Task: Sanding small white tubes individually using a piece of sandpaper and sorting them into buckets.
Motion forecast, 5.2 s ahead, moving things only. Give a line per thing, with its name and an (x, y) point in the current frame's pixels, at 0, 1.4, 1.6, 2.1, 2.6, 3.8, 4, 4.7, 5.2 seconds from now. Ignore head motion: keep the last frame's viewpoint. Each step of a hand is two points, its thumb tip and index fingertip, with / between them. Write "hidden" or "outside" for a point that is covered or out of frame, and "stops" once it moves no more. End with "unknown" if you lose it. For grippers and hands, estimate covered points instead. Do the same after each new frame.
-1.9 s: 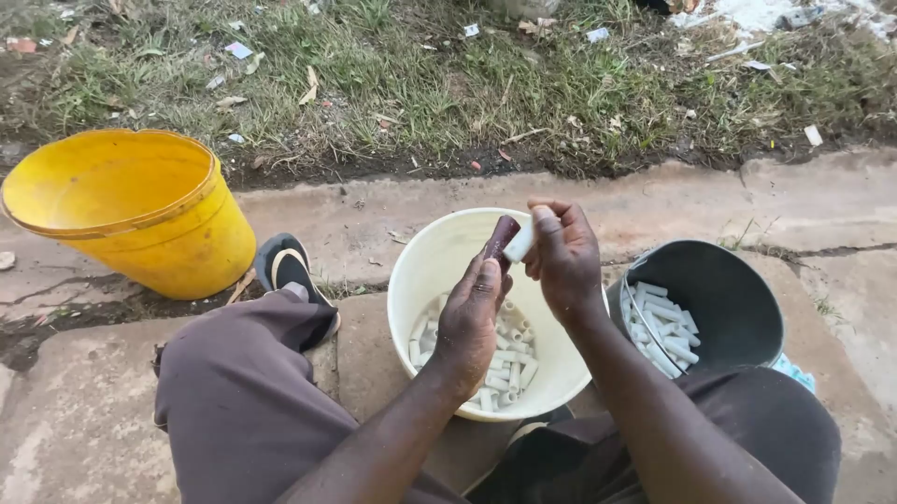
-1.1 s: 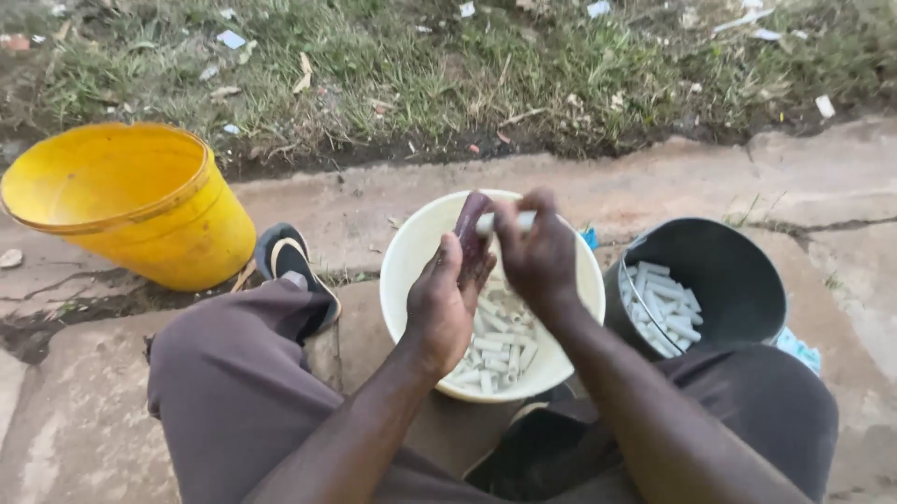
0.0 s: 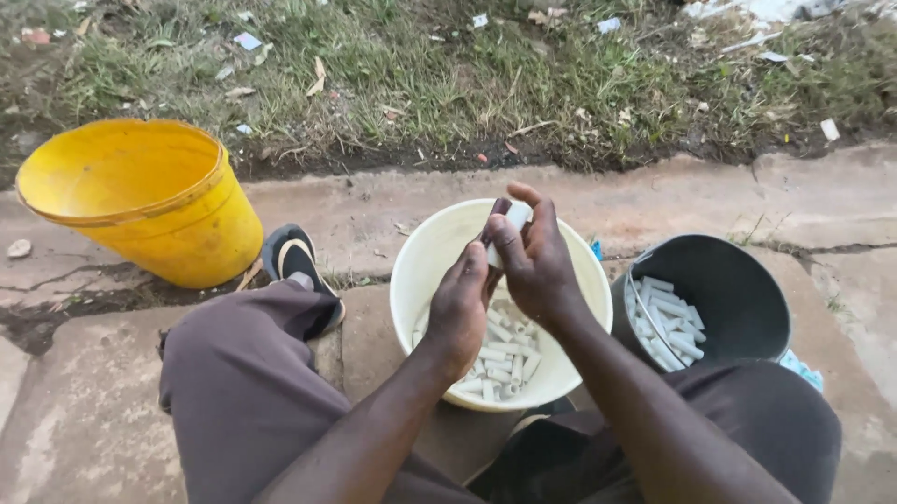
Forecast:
maroon sandpaper piece: (495, 228) (499, 286) (495, 286) (499, 273) hidden (467, 247) (469, 243) (481, 246) (488, 248)
small white tube: (509, 231) (510, 261) (511, 260) (511, 260) (524, 251) (468, 285) (466, 312) (486, 271) (488, 284)
left hand: (479, 239)/(507, 214) (512, 300)/(527, 255) (518, 294)/(534, 249) (508, 294)/(519, 240) (504, 295)/(515, 234) (424, 228)/(459, 203) (429, 234)/(458, 211) (460, 240)/(478, 223) (453, 241)/(480, 224)
right hand: (497, 225)/(510, 195) (508, 232)/(526, 230) (495, 230)/(511, 222) (507, 230)/(529, 232) (531, 218)/(542, 223) (480, 260)/(487, 259) (471, 277)/(472, 275) (495, 248)/(504, 246) (504, 260)/(509, 264)

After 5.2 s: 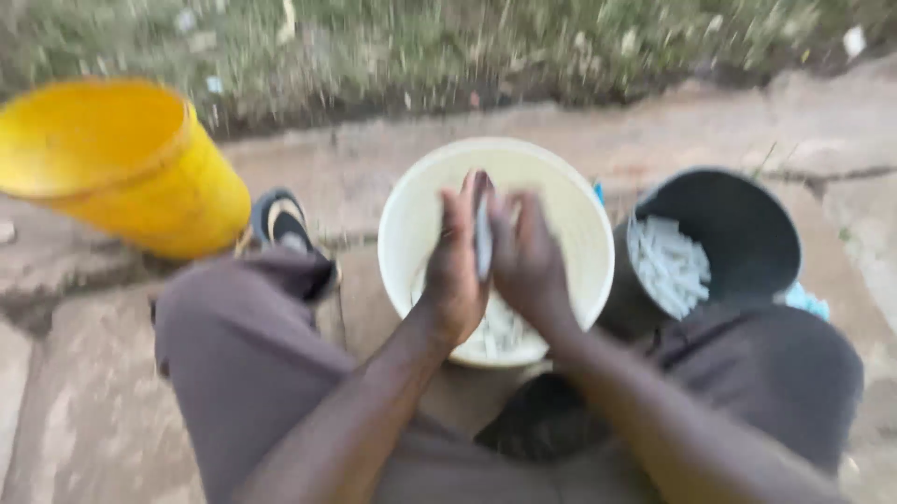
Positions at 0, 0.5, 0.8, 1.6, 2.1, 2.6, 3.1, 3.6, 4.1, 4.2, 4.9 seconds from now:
maroon sandpaper piece: (481, 199) (479, 203) (493, 197) (491, 229) (498, 213) (482, 195) (502, 230) (488, 202) (492, 207) (489, 194) (502, 206)
small white tube: (484, 238) (475, 257) (489, 239) (498, 213) (514, 194) (504, 196) (508, 212) (492, 219) (494, 232) (489, 222) (508, 199)
left hand: (441, 194)/(471, 173) (434, 199)/(467, 169) (441, 204)/(473, 175) (460, 205)/(484, 178) (498, 204)/(488, 163) (474, 194)/(467, 154) (484, 219)/(487, 178) (454, 208)/(469, 172) (460, 210)/(474, 177) (458, 203)/(468, 169) (496, 213)/(487, 177)
right hand: (499, 211)/(504, 216) (485, 223)/(491, 228) (500, 205)/(502, 207) (510, 177)/(518, 183) (530, 159)/(515, 153) (520, 172)/(507, 152) (506, 172)/(510, 172) (505, 188)/(508, 194) (507, 195)/(514, 202) (500, 216)/(508, 219) (521, 167)/(525, 170)

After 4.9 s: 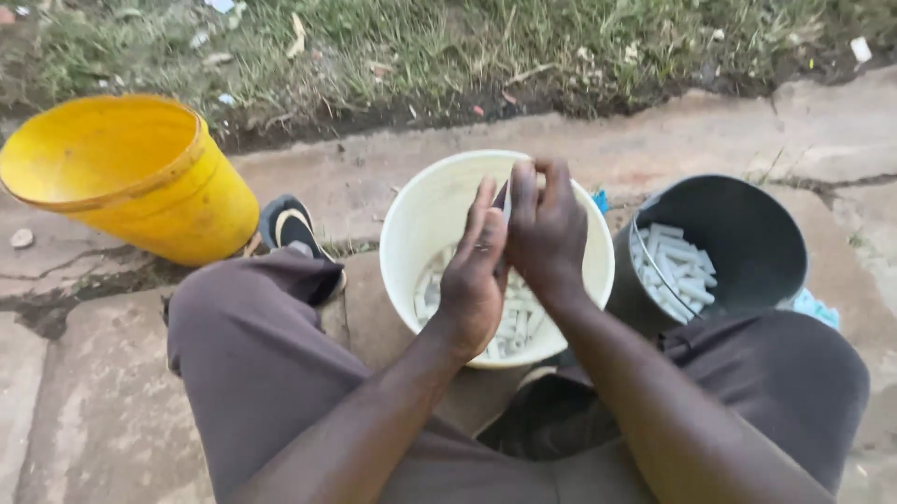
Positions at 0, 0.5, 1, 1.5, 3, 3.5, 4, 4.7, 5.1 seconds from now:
maroon sandpaper piece: (502, 207) (487, 210) (482, 177) (464, 184) (493, 199) (485, 196) (492, 196) (492, 187) (475, 183)
small white tube: (509, 200) (493, 213) (494, 216) (492, 193) (520, 211) (532, 191) (529, 192) (564, 182) (511, 200)
left hand: (496, 214)/(487, 179) (473, 202)/(463, 163) (487, 217)/(453, 156) (475, 222)/(444, 147) (490, 256)/(475, 158) (492, 256)/(476, 146) (490, 258)/(487, 159) (492, 248)/(481, 135) (473, 245)/(450, 128)
right hand: (521, 168)/(525, 172) (513, 178)/(491, 167) (511, 193)/(496, 181) (495, 206)/(502, 168) (497, 203)/(519, 195) (506, 189)/(522, 175) (504, 194)/(517, 181) (572, 155)/(557, 186) (507, 203)/(511, 185)

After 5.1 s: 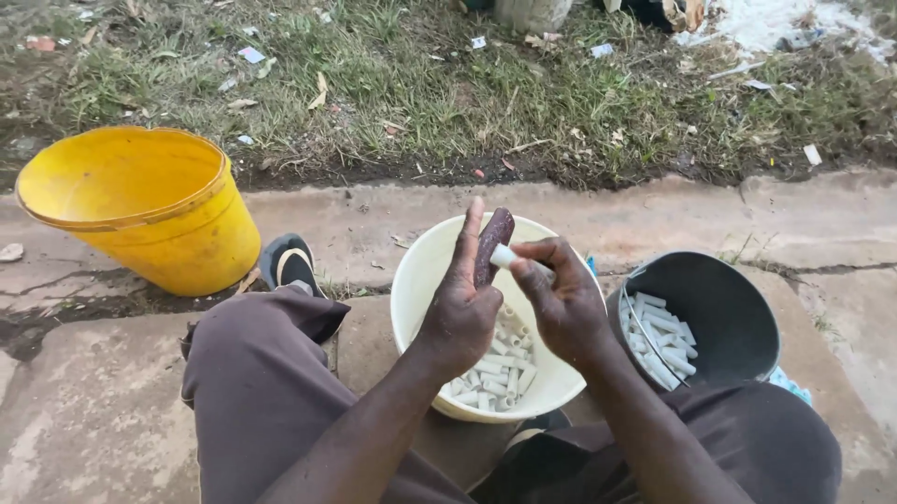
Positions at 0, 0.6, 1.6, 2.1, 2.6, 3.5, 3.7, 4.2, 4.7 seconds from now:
maroon sandpaper piece: (492, 244) (505, 252) (498, 251) (501, 251) (463, 258) (425, 249) (421, 247) (434, 235) (447, 253)
small white tube: (519, 262) (529, 257) (514, 261) (531, 243) (510, 254) hidden hidden hidden hidden
small white tube: hidden hidden hidden hidden hidden hidden hidden (494, 310) (514, 253)
left hand: (485, 298)/(474, 195) (506, 316)/(500, 211) (500, 307)/(487, 212) (501, 308)/(500, 211) (455, 283)/(464, 226) (420, 265)/(435, 226) (416, 262)/(430, 224) (427, 247)/(446, 212) (439, 260)/(446, 233)
right hand: (516, 264)/(519, 248) (553, 237)/(531, 254) (538, 244)/(521, 264) (536, 239)/(547, 259) (501, 265)/(504, 263) (475, 346)/(470, 331) (478, 349)/(472, 336) (462, 300)/(460, 318) (516, 229)/(495, 232)

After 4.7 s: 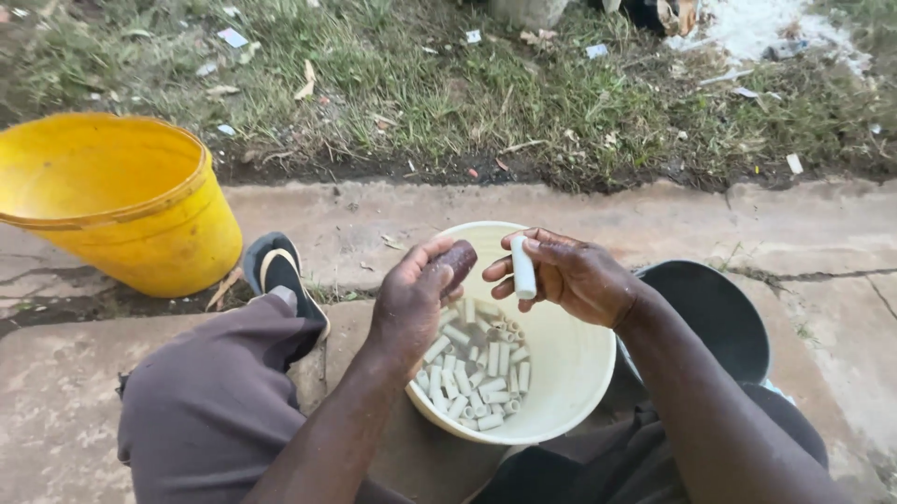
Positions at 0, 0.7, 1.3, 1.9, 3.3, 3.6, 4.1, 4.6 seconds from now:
maroon sandpaper piece: (453, 265) (471, 257) (493, 326) hidden (510, 305) (491, 283) (476, 279) (480, 268)
small white tube: (523, 266) (486, 271) (561, 214) (572, 222) (548, 242) (525, 291) (498, 295) (494, 286)
left hand: (446, 274)/(451, 243) (464, 284)/(447, 244) (491, 331)/(497, 313) (460, 347)/(461, 337) (508, 334)/(501, 328) (500, 306)/(493, 298) (487, 296)/(474, 275) (498, 280)/(463, 244)
right hand: (525, 241)/(502, 243) (491, 245)/(502, 240) (586, 199)/(575, 196) (585, 210)/(569, 217) (557, 243)/(564, 249) (534, 277)/(517, 258) (508, 288)/(494, 264) (500, 288)/(501, 259)

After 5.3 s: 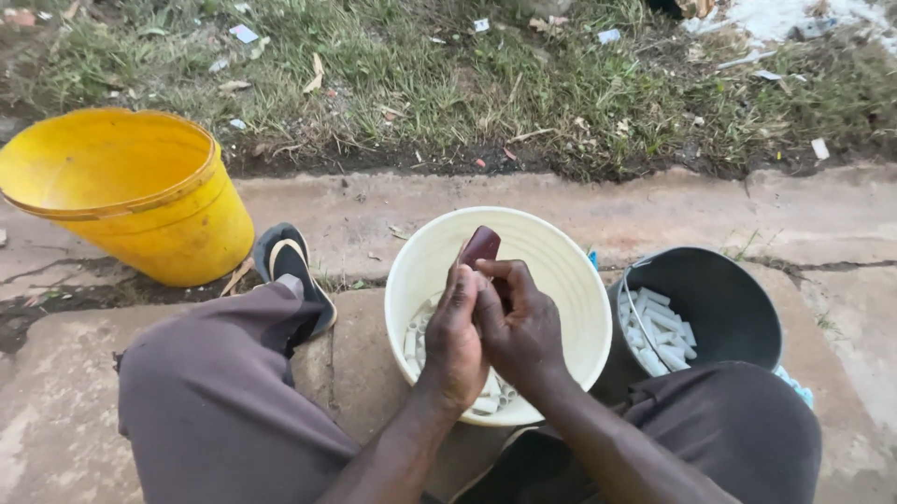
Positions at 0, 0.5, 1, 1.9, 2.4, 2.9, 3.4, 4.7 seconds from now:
maroon sandpaper piece: (478, 252) (488, 259) (487, 256) (489, 264) (497, 267) (519, 257) (522, 254) (505, 264)
small white tube: (479, 280) (488, 278) (492, 272) (501, 263) (504, 272) (593, 224) (585, 236) (515, 250)
left hand: (465, 265)/(466, 231) (481, 275)/(489, 237) (469, 277)/(481, 247) (477, 276)/(491, 242) (488, 272)/(506, 243) (492, 272)/(515, 247) (503, 275)/(518, 242) (503, 270)/(517, 239)
right hand: (499, 239)/(502, 228) (516, 239)/(518, 233) (514, 229)/(521, 228) (504, 246)/(510, 243) (516, 243)/(519, 241) (602, 205)/(570, 190) (594, 211)/(555, 200) (524, 223)/(529, 234)

